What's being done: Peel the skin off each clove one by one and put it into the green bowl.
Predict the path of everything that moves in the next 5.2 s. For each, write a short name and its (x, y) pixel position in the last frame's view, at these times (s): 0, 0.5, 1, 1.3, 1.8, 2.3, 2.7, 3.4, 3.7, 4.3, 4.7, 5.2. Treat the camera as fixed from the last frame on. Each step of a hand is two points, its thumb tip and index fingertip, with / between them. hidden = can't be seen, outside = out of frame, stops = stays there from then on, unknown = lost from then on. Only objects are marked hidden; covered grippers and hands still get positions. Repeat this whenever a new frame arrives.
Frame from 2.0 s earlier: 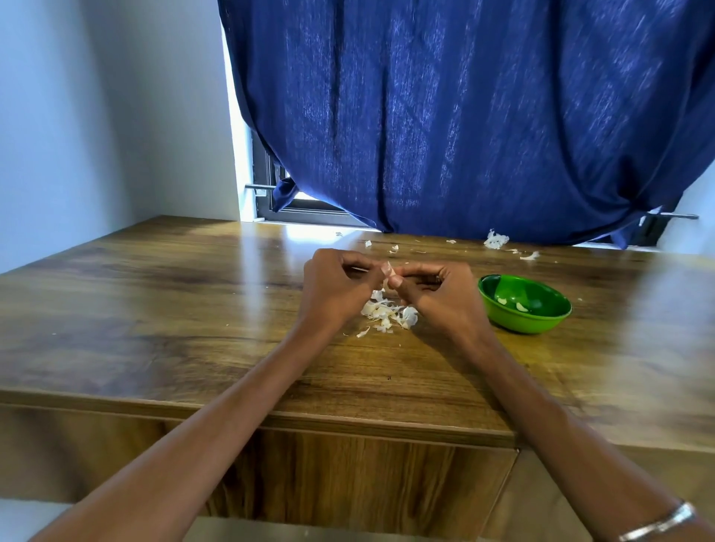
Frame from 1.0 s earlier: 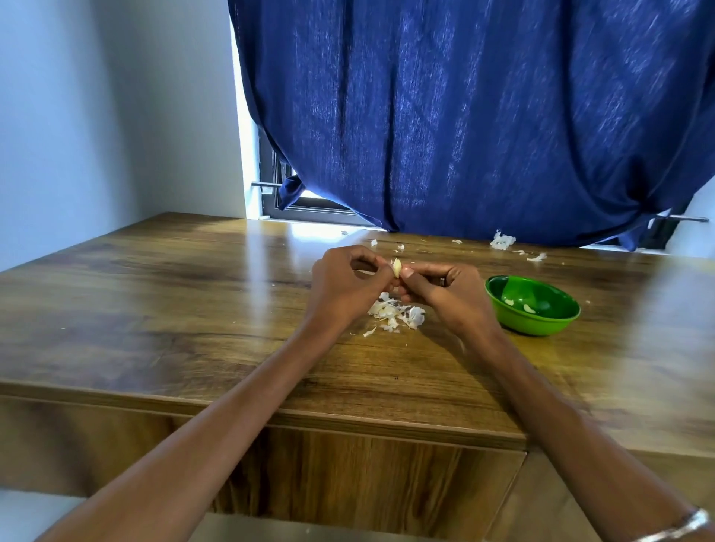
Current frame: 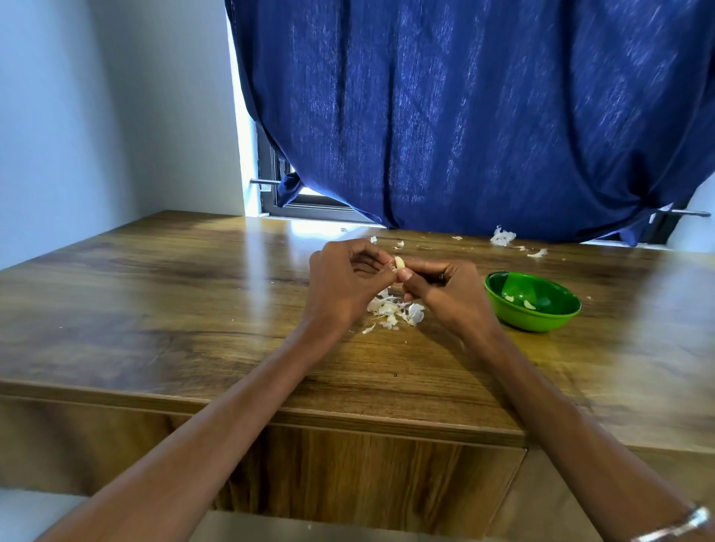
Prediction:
garlic clove: (399, 264) (402, 264) (399, 265) (399, 267) (403, 268) (410, 262) (425, 251) hidden hidden hidden hidden hidden
left hand: (395, 270)/(391, 265) (393, 260)/(391, 259) (392, 274)/(386, 267) (385, 275)/(381, 266) (373, 266)/(378, 260) (383, 279)/(390, 273) (402, 265)/(389, 292) (348, 290)/(386, 264) (350, 268)/(381, 275) (329, 252)/(333, 244) (337, 278)/(349, 269) (338, 280)/(355, 276)
right hand: (399, 275)/(396, 260) (402, 275)/(399, 260) (399, 276)/(396, 259) (403, 276)/(401, 262) (406, 276)/(405, 258) (417, 269)/(415, 250) (434, 259)/(431, 240) (525, 277)/(509, 270) (446, 268)/(429, 262) (401, 285)/(391, 285) (375, 285)/(365, 280) (377, 275)/(373, 273)

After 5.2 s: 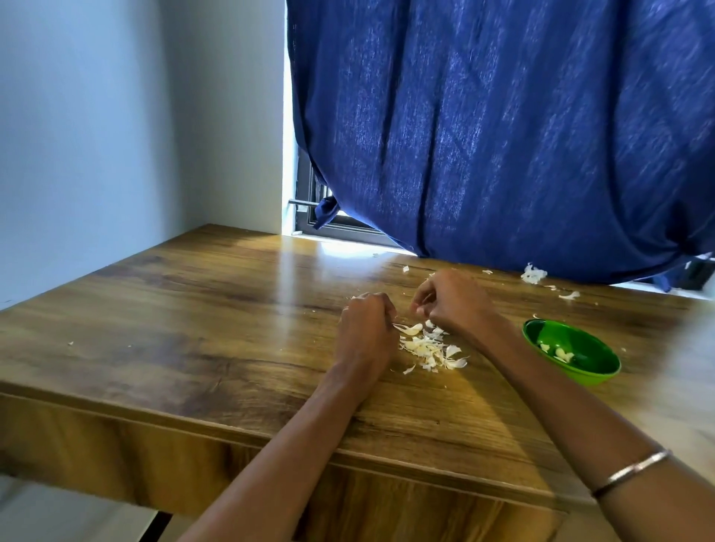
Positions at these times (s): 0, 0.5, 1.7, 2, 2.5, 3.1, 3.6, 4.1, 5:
garlic clove: hidden (419, 308) (428, 319) (431, 322) (423, 316) (424, 316) (425, 310) (436, 307) (439, 301)
left hand: (379, 317)/(395, 313) (386, 311)/(401, 298) (425, 317)/(430, 314) (437, 323)/(434, 314) (430, 318)/(428, 313) (428, 318)/(427, 320) (424, 308)/(424, 305) (409, 304)/(429, 290) (430, 308)/(435, 289)
right hand: (415, 313)/(412, 311) (420, 309)/(417, 305) (429, 326)/(426, 316) (437, 323)/(424, 315) (435, 322)/(418, 317) (439, 323)/(420, 308) (439, 319)/(423, 308) (440, 313)/(432, 298) (442, 306)/(445, 296)

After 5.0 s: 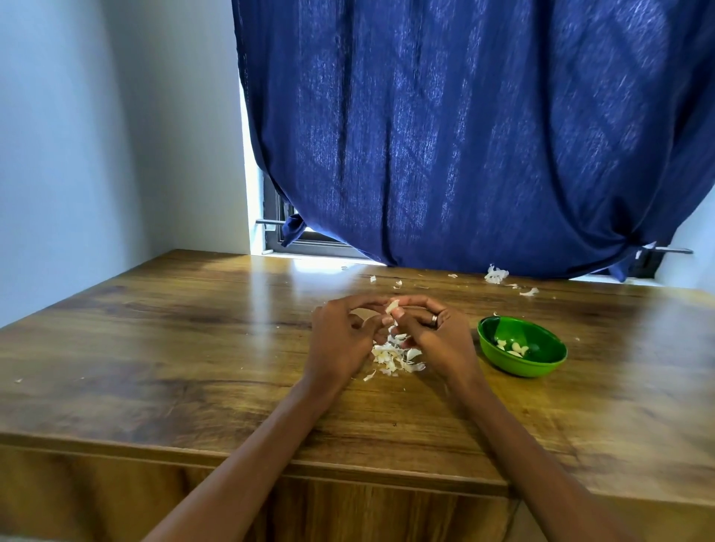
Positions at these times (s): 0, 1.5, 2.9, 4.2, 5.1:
garlic clove: (392, 306) (396, 310) (398, 308) (383, 303) (370, 296)
left hand: (385, 314)/(388, 296) (389, 314)/(398, 330) (396, 312)/(395, 310) (382, 308)/(382, 304) (369, 301)/(373, 297)
right hand: (395, 311)/(397, 301) (390, 311)/(387, 310) (396, 302)/(387, 297) (391, 307)/(387, 302) (386, 308)/(383, 305)

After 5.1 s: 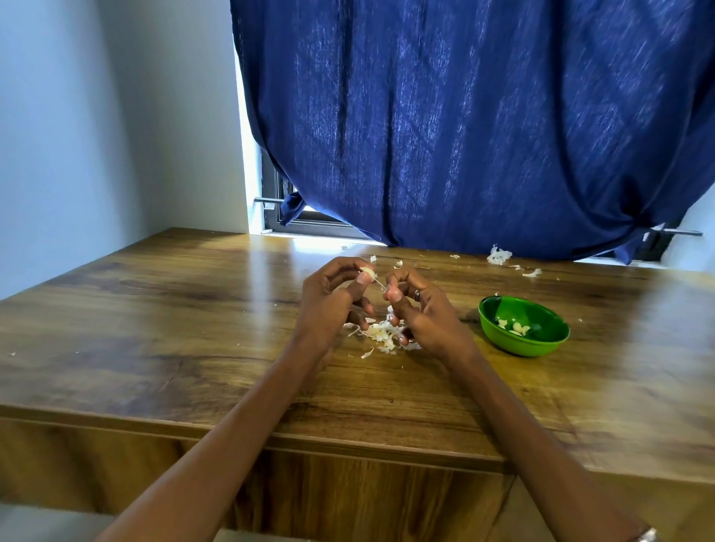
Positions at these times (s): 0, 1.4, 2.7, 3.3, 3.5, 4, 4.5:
garlic clove: (369, 273) (378, 283) (374, 279) (383, 280) (387, 280) stops
right hand: (385, 285)/(382, 282) (387, 289)/(386, 285) (388, 317)/(391, 307) (386, 288)/(387, 277) (390, 286)/(390, 277) (393, 284)/(392, 276) (394, 287)/(389, 281)

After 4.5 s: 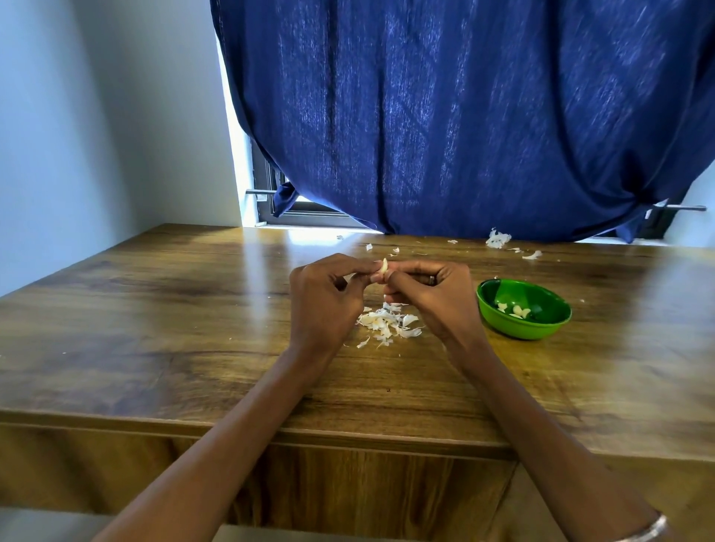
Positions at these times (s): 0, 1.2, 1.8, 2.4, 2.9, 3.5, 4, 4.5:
left hand: (367, 273)/(375, 259) (368, 274)/(375, 264) (379, 267)/(380, 257) (377, 267)/(379, 261) (379, 266)/(377, 269) (378, 272)/(378, 275) stops

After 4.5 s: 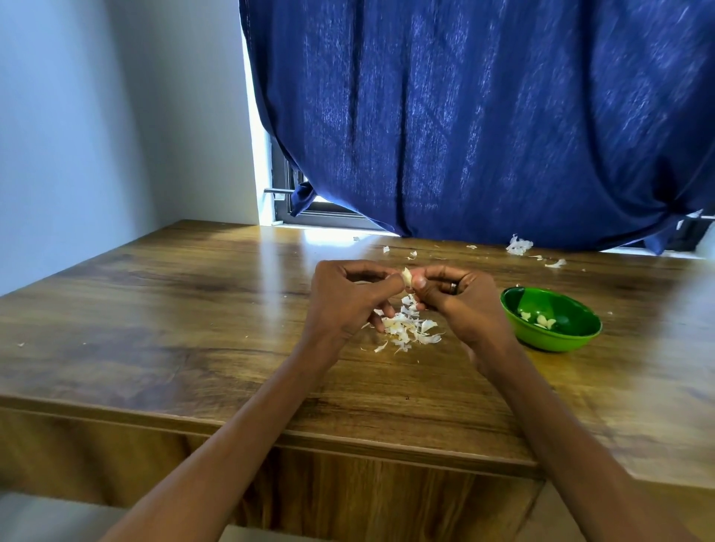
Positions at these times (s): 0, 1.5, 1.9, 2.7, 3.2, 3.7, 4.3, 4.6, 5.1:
left hand: (402, 279)/(398, 280) (401, 276)/(398, 283) (404, 267)/(401, 268) (397, 271)/(394, 275) (405, 265)/(400, 274) (406, 286)/(404, 274) (417, 296)/(413, 286) (417, 294)/(414, 290) (416, 295)/(407, 292)

